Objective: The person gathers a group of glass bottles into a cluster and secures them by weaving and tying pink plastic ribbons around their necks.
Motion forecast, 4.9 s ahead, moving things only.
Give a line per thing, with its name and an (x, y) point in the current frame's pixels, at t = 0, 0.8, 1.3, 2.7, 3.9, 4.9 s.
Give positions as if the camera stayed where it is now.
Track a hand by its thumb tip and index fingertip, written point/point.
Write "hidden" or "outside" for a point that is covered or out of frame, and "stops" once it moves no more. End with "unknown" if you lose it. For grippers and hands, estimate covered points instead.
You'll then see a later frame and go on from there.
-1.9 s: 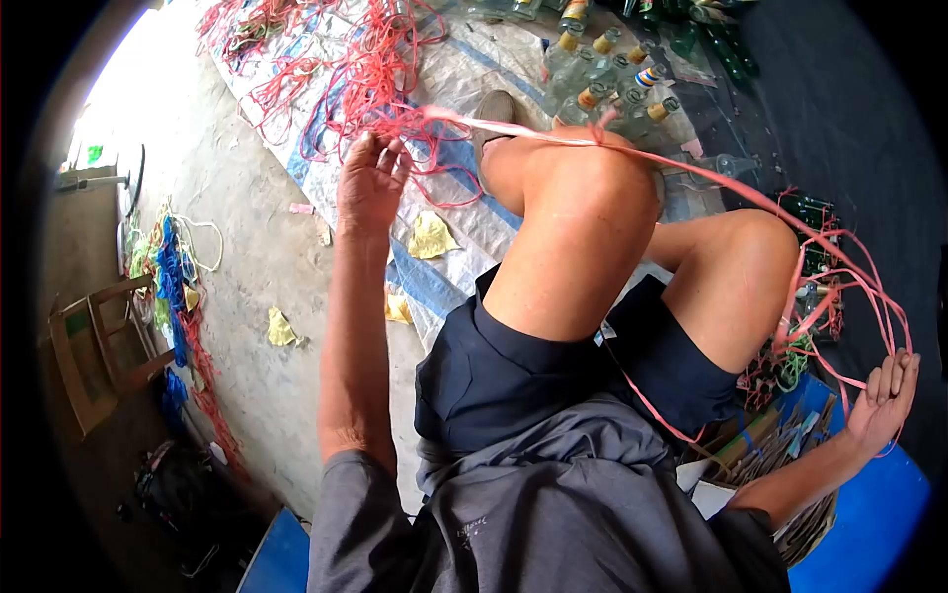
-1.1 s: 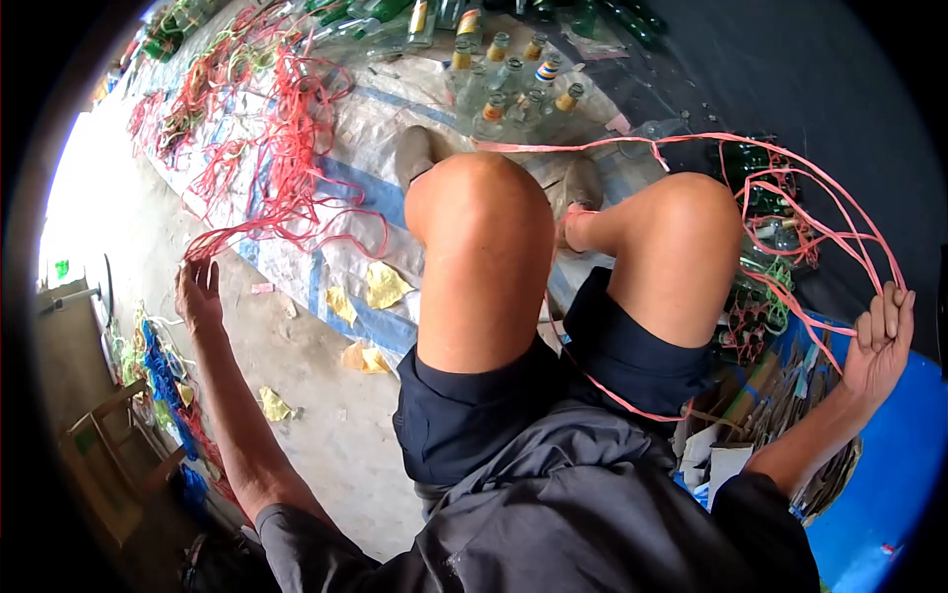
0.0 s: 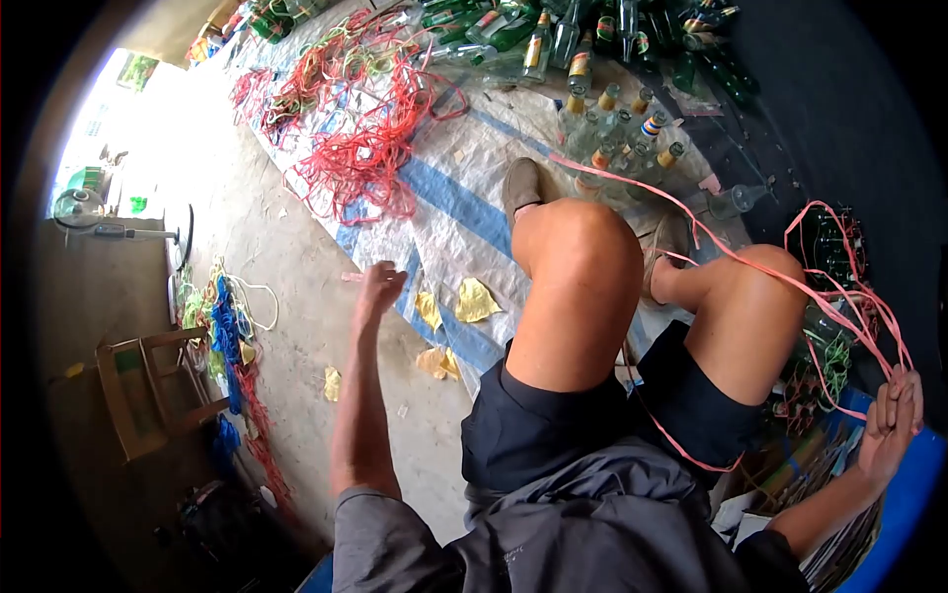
long pink plastic ribbon: (859, 319) (803, 343) (793, 355) (792, 361) (879, 326) (709, 244)
left hand: (400, 275)/(397, 274) (741, 293)/(759, 303) (652, 230)/(670, 226) (596, 171)/(617, 143) (678, 106)/(667, 48) (747, 161)/(755, 125)
right hand: (907, 386)/(898, 397) (846, 449)/(829, 442) (808, 403)/(801, 394) (770, 431)/(772, 431) unknown

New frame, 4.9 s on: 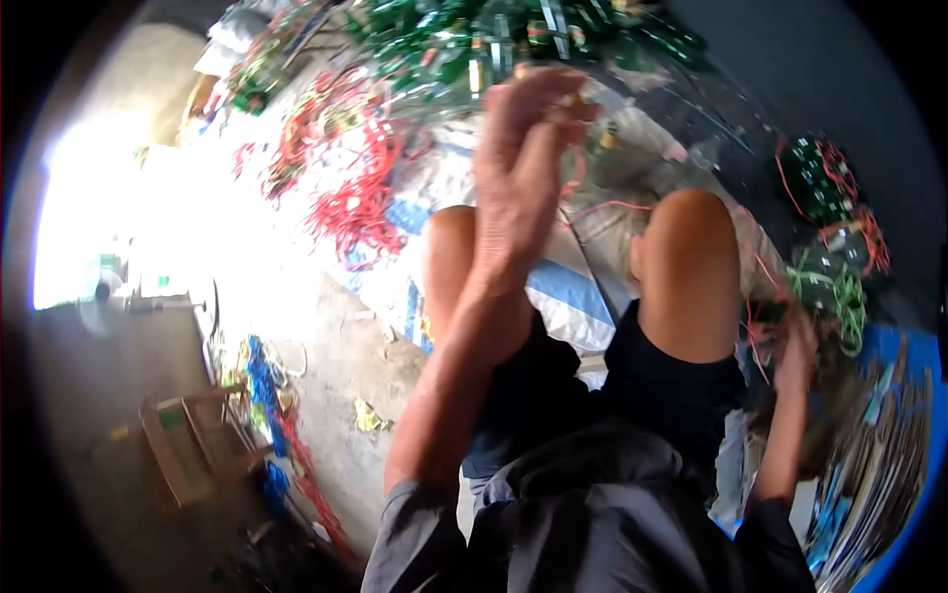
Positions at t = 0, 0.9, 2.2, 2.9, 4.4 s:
long pink plastic ribbon: (622, 206) (616, 180) (702, 199) (648, 278) (674, 71)
left hand: (561, 116)/(562, 80) (680, 294)/(694, 267) (552, 477)/(563, 459) (500, 416)/(502, 400) (534, 82)/(554, 96)
right hand: (793, 310)/(788, 307) (753, 206)/(716, 198) (721, 253)/(696, 214) (673, 333)/(641, 300) (872, 132)/(872, 141)

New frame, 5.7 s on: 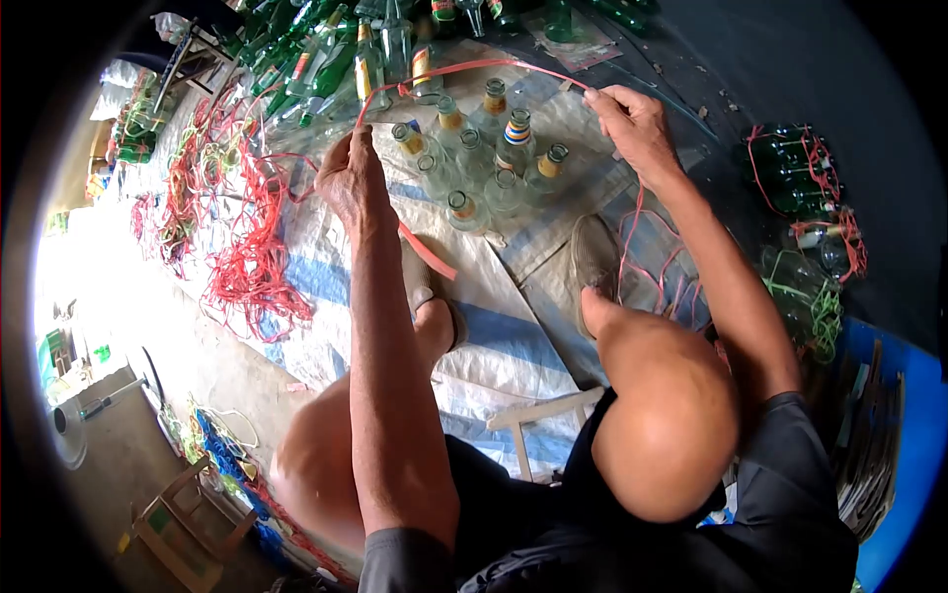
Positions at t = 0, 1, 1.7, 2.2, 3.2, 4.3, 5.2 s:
long pink plastic ribbon: (474, 64) (591, 175) (548, 147) (565, 198) (551, 202) (549, 199) (526, 242)
left hand: (360, 125)/(368, 131) (418, 177)/(422, 183) (434, 211)/(434, 211) (453, 232)/(455, 230) (490, 226)/(482, 234) (487, 233)/(493, 239) (506, 224)/(520, 228)
right hand: (589, 96)/(587, 107) (542, 125)/(547, 137) (568, 165)/(564, 168) (557, 211)/(562, 198) (537, 205)/(548, 185) (536, 200)/(542, 189) (553, 207)/(558, 206)

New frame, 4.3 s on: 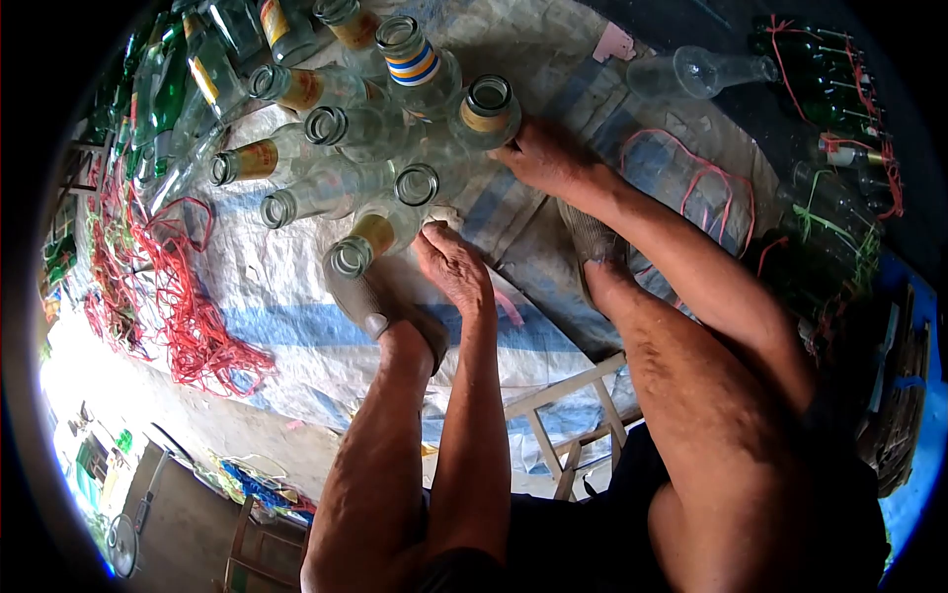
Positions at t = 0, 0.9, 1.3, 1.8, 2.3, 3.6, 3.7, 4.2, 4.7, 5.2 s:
long pink plastic ribbon: (511, 145) (490, 225) (508, 220) (542, 161) (543, 170) (528, 157) (528, 156) (496, 170) (494, 172) (517, 155)
left hand: (430, 225)/(442, 226) (454, 206)/(476, 199) (462, 206)/(492, 204) (486, 179)/(516, 169) (491, 170)/(520, 160) (518, 160)/(533, 162) (519, 161)/(531, 163) (531, 145)/(527, 145) (523, 152)/(518, 152) (528, 155)/(522, 143)
right hand: (491, 152)/(496, 130) (521, 164)/(528, 158) (548, 179)/(558, 181) (561, 191)/(571, 202) (556, 214)/(555, 238) (550, 157)/(546, 173) (550, 154)/(545, 167) (544, 139)/(544, 146) (545, 133)/(543, 134) (552, 125)/(549, 125)

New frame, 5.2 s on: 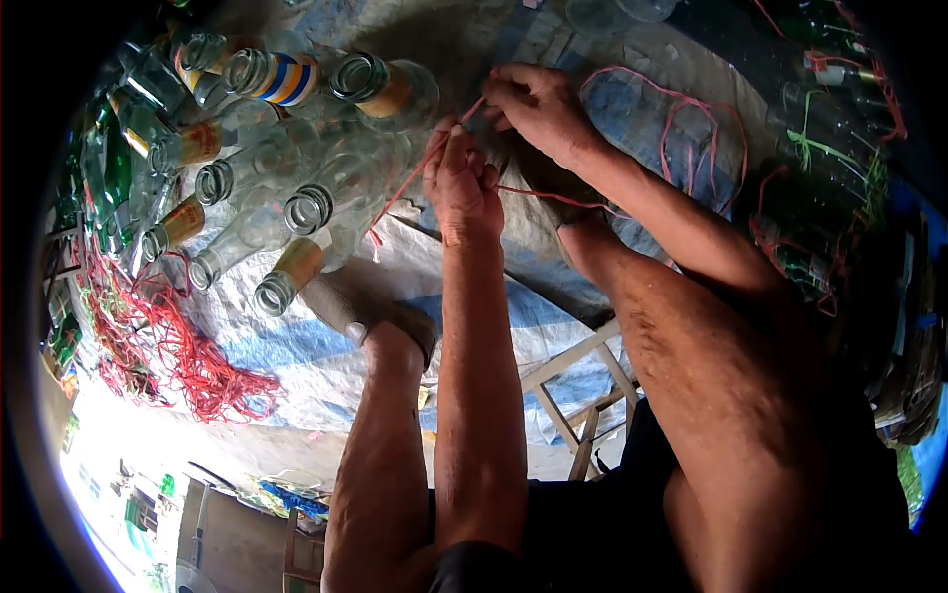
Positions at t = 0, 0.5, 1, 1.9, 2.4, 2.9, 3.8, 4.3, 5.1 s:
long pink plastic ribbon: (452, 129) (449, 115) (443, 113) (445, 109) (470, 113) (452, 123) (433, 131) stops
left hand: (462, 127)/(455, 115) (456, 115)/(460, 115) (452, 115)/(456, 122) (452, 113)/(458, 129) (454, 119)/(463, 128) (450, 139)/(451, 141) (433, 138)/(433, 144) (438, 133)/(431, 155) (438, 142)/(426, 165)
right hand: (482, 88)/(481, 88) (455, 92)/(454, 91) (450, 106)/(444, 115) (481, 115)/(462, 115) (506, 96)/(528, 93) (465, 87)/(491, 93) (459, 70)/(478, 69) (469, 101)/(458, 88) (453, 94)/(450, 94)

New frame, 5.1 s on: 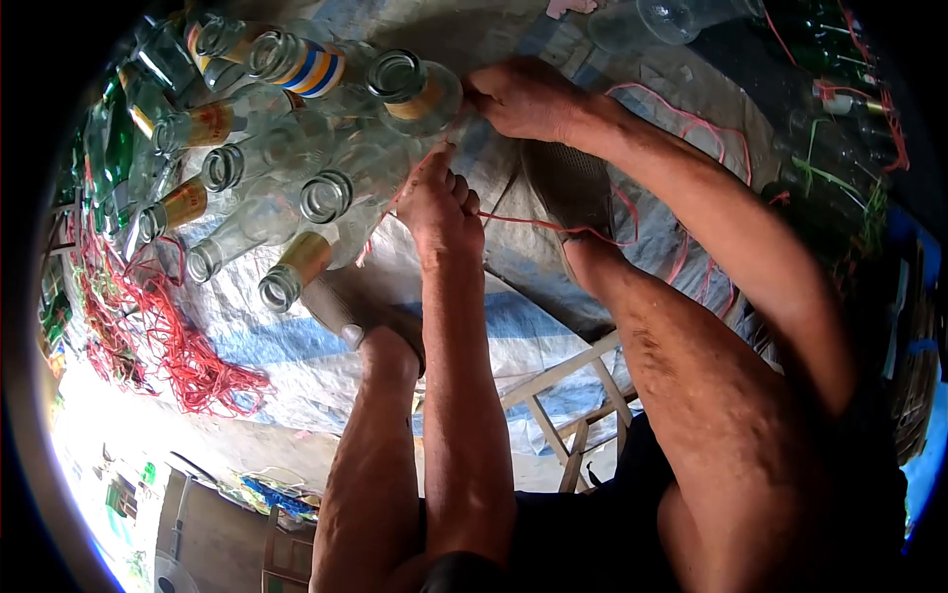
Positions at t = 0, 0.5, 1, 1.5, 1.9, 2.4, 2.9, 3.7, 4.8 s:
long pink plastic ribbon: (452, 136) (455, 135) (457, 134) (458, 132) (456, 134) (460, 141) (454, 140) (447, 143) (445, 156)
left hand: (453, 146)/(440, 170) (444, 145)/(441, 151) (444, 148)/(444, 155) (444, 148)/(448, 141) (444, 146)/(452, 147) (458, 145)/(474, 159) (457, 144)/(466, 156) (451, 163)/(473, 163) (456, 158)/(455, 152)
right hand: (472, 99)/(468, 98) (467, 109)/(476, 105) (464, 104)/(463, 103) (469, 104)/(464, 107) (481, 115)/(482, 118) (487, 146)/(496, 152) (464, 139)/(469, 151) (454, 140)/(448, 144) (458, 144)/(457, 150)

